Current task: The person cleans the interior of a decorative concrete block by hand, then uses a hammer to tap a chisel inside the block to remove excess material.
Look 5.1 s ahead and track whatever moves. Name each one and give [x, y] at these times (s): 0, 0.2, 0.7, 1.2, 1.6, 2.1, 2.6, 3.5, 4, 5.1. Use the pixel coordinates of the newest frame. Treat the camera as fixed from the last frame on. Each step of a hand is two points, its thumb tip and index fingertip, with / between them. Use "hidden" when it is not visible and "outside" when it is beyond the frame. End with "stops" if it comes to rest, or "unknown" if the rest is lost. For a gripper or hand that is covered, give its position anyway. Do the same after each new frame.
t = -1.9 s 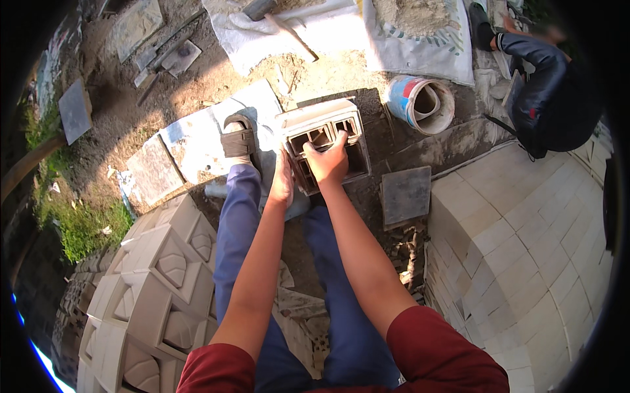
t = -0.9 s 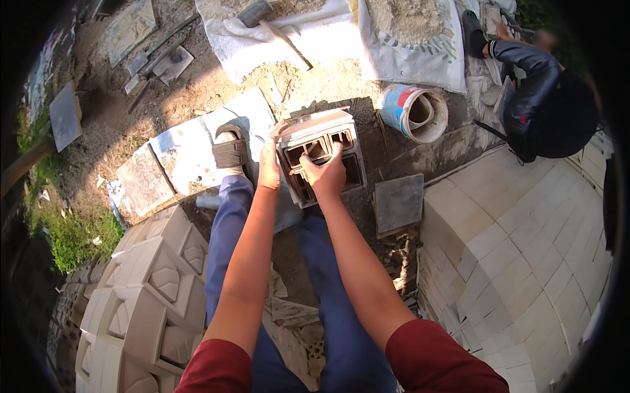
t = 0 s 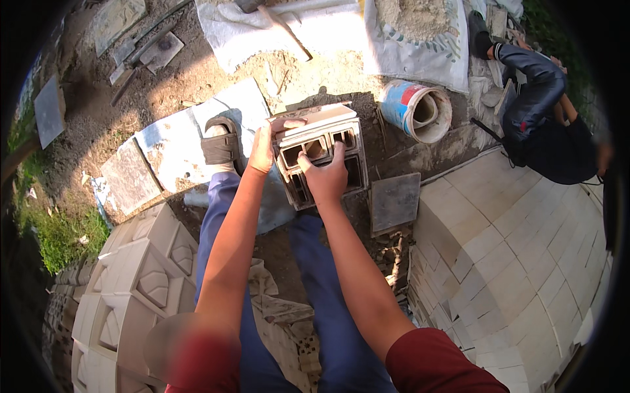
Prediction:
gray metal block mold insert: [322, 163] [322, 163] [322, 164] [321, 165] [321, 167] [323, 169] [323, 172] [330, 181] [360, 209] [384, 233]
left hand: [263, 119]/[300, 125] [262, 119]/[301, 125] [259, 117]/[299, 124] [258, 117]/[299, 124] [258, 117]/[300, 125] [259, 116]/[300, 126] [259, 117]/[300, 126] [261, 119]/[298, 127] [256, 121]/[287, 120] [249, 158]/[261, 133]
right hand: [303, 155]/[336, 143] [304, 155]/[338, 141] [304, 156]/[338, 143] [303, 158]/[339, 146] [304, 161]/[342, 147] [305, 163]/[344, 149] [307, 166]/[344, 153] [311, 179]/[350, 165] [344, 206]/[373, 196] [373, 228]/[395, 220]

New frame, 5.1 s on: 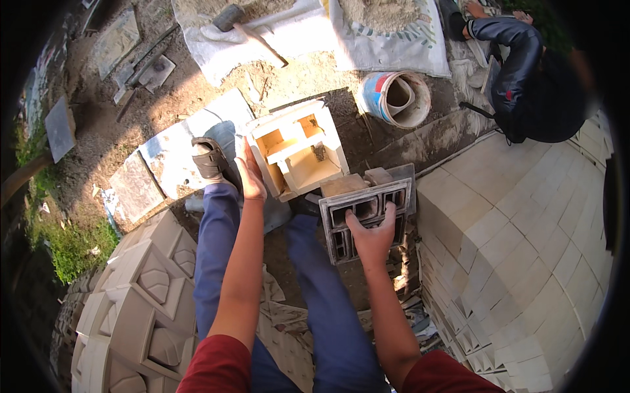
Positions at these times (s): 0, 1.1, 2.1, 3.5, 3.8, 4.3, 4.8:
gray metal block mold insert: [365, 216] [349, 231] hidden hidden hidden hidden hidden
left hand: [233, 157]/[246, 136] [234, 196]/[282, 178] unknown
right hand: [351, 211]/[375, 203] [304, 242]/[380, 191] unknown

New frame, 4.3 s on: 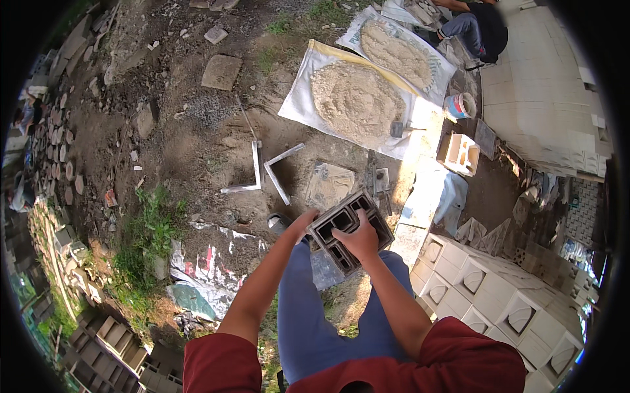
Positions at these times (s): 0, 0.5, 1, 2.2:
gray metal block mold insert: [349, 231] [376, 239] [394, 236] [401, 197]
left hand: [321, 213]/[325, 217] [352, 229]/[336, 218] [356, 217]/[364, 226] [386, 196]/[383, 191]
right hand: [335, 232]/[358, 211] [362, 244]/[380, 221] [381, 240]/[396, 217] [391, 205]/[398, 186]

